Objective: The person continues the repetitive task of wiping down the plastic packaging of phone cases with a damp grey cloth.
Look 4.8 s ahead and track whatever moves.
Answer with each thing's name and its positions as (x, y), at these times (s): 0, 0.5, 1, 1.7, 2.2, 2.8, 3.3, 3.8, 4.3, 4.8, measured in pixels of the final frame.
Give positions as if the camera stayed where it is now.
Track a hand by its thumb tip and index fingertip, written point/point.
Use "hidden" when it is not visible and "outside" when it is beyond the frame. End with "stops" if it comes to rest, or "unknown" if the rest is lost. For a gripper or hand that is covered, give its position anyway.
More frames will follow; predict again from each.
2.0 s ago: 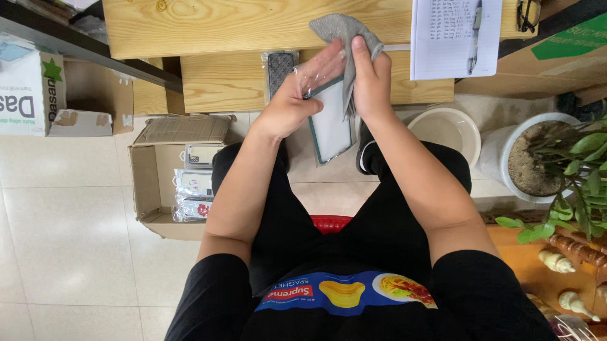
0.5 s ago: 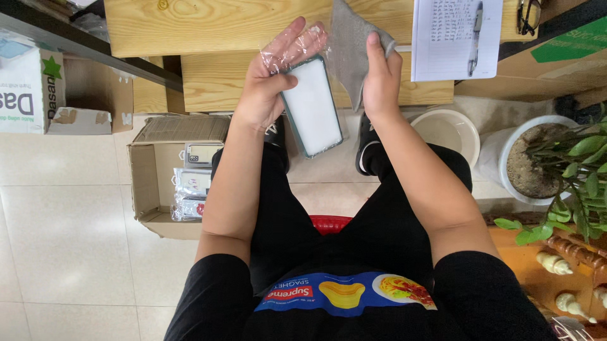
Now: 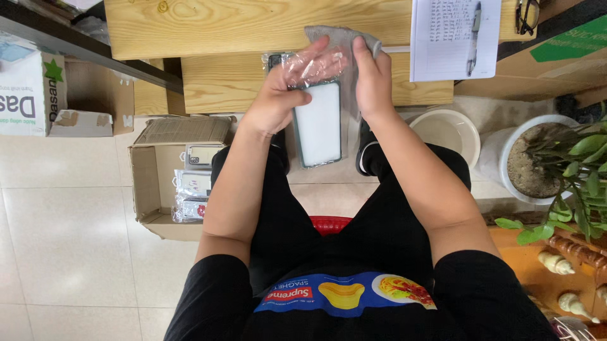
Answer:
green-edged clear phone case in plastic sleeve: (318, 123) (283, 71) (257, 41) (324, 70) (302, 48) (339, 115) (336, 76) (308, 48) (340, 68) (318, 59)
grey cloth: (345, 52) (329, 112) (344, 69) (351, 41) (361, 30) (348, 39) (381, 45) (321, 98) (383, 47) (350, 26)
left hand: (314, 105)/(327, 46) (263, 37)/(254, 9) (258, 48)/(256, 42) (326, 92)/(330, 70) (289, 54)/(301, 39) (339, 89)/(353, 69) (327, 79)/(339, 51) (299, 64)/(296, 30) (336, 81)/(295, 39) (321, 67)/(334, 55)
right hand: (360, 43)/(348, 55) (316, 86)/(333, 96) (375, 44)/(373, 67) (355, 61)/(357, 19) (359, 79)/(345, 39) (340, 66)/(335, 24) (425, 29)/(401, 18) (327, 96)/(312, 68) (417, 30)/(390, 6) (326, 85)/(317, 46)

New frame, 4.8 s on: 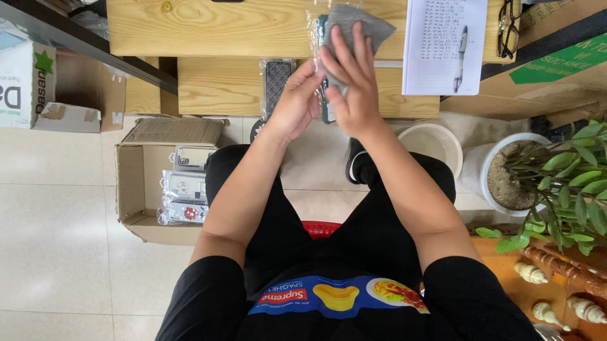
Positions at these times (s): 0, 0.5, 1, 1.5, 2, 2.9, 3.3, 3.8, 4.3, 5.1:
green-edged clear phone case in plastic sleeve: (323, 66) (280, 47) (320, 29) (314, 28) (308, 16) stops
grey cloth: (356, 38) (332, 102) (396, 54) (381, 56) (328, 58) (312, 55) (328, 66) (318, 63) (323, 68) (360, 72)
left hand: (325, 74)/(338, 64) (272, 51)/(274, 43) (313, 45)/outside (327, 68)/(316, 25) (308, 42)/(306, 51) (296, 44)/(275, 25) (309, 51)/(300, 47) (309, 53)/(301, 33) (313, 62)/(305, 52) (276, 81)/(266, 97)
right hand: (329, 92)/(324, 54) (348, 72)/(357, 101) (451, 32)/(424, 33) (429, 30)/(402, 32) (360, 57)/(351, 55) (328, 75)/(325, 57) (358, 64)/(364, 78) (355, 62)/(356, 54) (356, 72)/(358, 51) (384, 43)/(374, 39)

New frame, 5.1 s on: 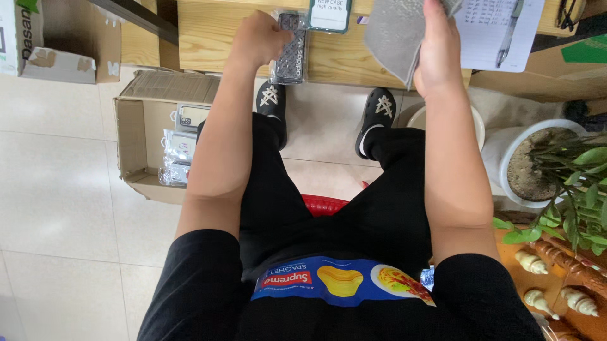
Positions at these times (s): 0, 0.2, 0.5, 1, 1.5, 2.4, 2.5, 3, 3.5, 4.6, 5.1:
grey cloth: (394, 36) (381, 39) (394, 31) (415, 18) (441, 5) (359, 17) (348, 23) (396, 28) (344, 27) (379, 56) (354, 63)
dark patterned Adidas phone case in plastic sleeve: (290, 49) (290, 49) (294, 12) (362, 42) hidden hidden hidden hidden hidden hidden hidden
left hand: (290, 39)/(277, 59) (300, 64)/(282, 34) (299, 74)/(276, 38) (351, 83)/(319, 69) (377, 27)/outside (317, 6)/outside (307, 6)/outside (312, 1)/outside (310, 5)/outside (349, 17)/(356, 17) (325, 10)/outside
right hand: outside (425, 2)/(433, 9) outside/(424, 19) outside outside (323, 86)/(323, 23) (309, 102)/(306, 42) (425, 45)/outside (317, 100)/(307, 44) (416, 38)/outside (380, 58)/(370, 24)

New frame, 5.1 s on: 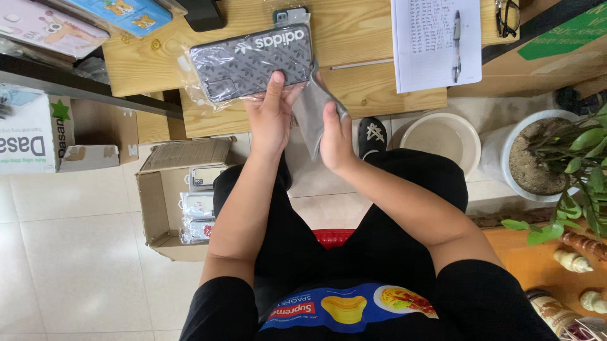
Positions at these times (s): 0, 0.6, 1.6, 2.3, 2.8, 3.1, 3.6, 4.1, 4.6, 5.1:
grey cloth: (312, 114) (326, 99) (301, 111) (369, 62) (294, 115) (338, 80) (315, 107) (317, 108) (331, 87) (302, 114)
dark patterned Adidas phone case in plastic sleeve: (252, 63) (265, 61) (291, 60) (324, 92) (291, 67) (332, 115) (283, 83) (296, 80) (298, 88) (290, 81)
left hand: (279, 80)/(273, 65) (269, 74)/(271, 60) (266, 76)/(313, 77) (314, 99)/(323, 65) (282, 84)/(297, 63) (330, 106)/(335, 74) (265, 68)/(272, 40) (295, 90)/(280, 57) (289, 84)/(274, 49) (285, 91)/(283, 50)
right hand: (330, 107)/(319, 81) (334, 117)/(316, 82) (284, 158)/(274, 118) (389, 51)/(393, 42) (303, 142)/(289, 106) (350, 100)/(332, 55) (330, 125)/(309, 89) (329, 118)/(310, 85) (363, 93)/(334, 53) (318, 138)/(290, 92)

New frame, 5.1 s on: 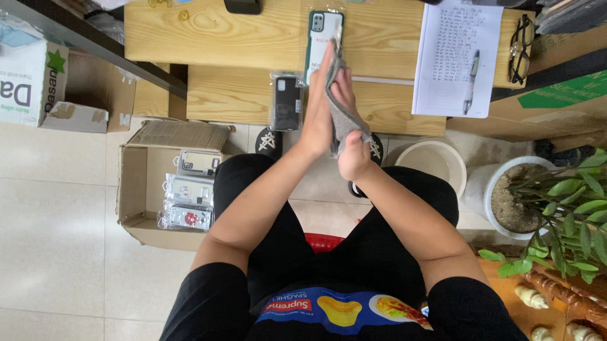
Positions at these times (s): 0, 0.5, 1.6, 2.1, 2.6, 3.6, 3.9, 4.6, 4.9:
grey cloth: (343, 114) (353, 88) (341, 80) (381, 79) (347, 95) (356, 98) (351, 95) (366, 95) (375, 90)
dark patterned Adidas phone case in plastic sleeve: (333, 81) (336, 130) (331, 126) (336, 113) (328, 150) (339, 151) (336, 143) (340, 135) (340, 127)
left hand: (328, 88)/(331, 50) (331, 96)/(348, 72) (342, 111)/(358, 104) (336, 111)/(343, 58) (346, 117)/(354, 104) (357, 119)/(363, 79) (347, 123)/(356, 93) (338, 124)/(346, 77) (334, 116)/(345, 66)
right hand: (357, 140)/(334, 90) (344, 133)/(328, 92) (345, 113)/(323, 87) (386, 109)/(370, 68) (335, 130)/(313, 99) (339, 131)/(318, 101) (346, 127)/(328, 96) (378, 115)/(354, 91) (387, 98)/(371, 74)

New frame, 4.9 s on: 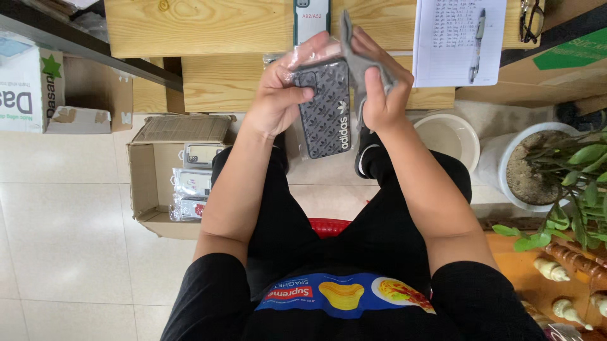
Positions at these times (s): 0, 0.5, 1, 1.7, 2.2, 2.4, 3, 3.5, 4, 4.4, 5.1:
grey cloth: (358, 64) (322, 73) (358, 56) (317, 107) (362, 59) (378, 34) (321, 77) (380, 30) (321, 76) (374, 37) (287, 122)
dark patterned Adidas phone case in plastic sleeve: (324, 109) (323, 134) (333, 118) (277, 62) (328, 79) (340, 92) (322, 41) (340, 87) (320, 31) (352, 89) (262, 43)
left hand: (317, 98)/(324, 41) (338, 82)/(344, 74) (334, 104)/(337, 56) (251, 31)/(253, 14) (317, 77)/(323, 43) (320, 75)/(323, 62) (287, 54)/(335, 44) (333, 73)/(346, 50) (314, 68)/(328, 44) (348, 77)/(357, 44) (237, 19)/(270, 32)
right hand: (371, 72)/(354, 47) (322, 113)/(296, 78) (358, 65)/(353, 32) (320, 119)/(312, 86) (359, 81)/(359, 37) (391, 53)/(382, 18) (306, 117)/(302, 69) (397, 41)/(390, 9) (311, 107)/(302, 61) (390, 54)/(377, 8) (292, 149)/(276, 108)

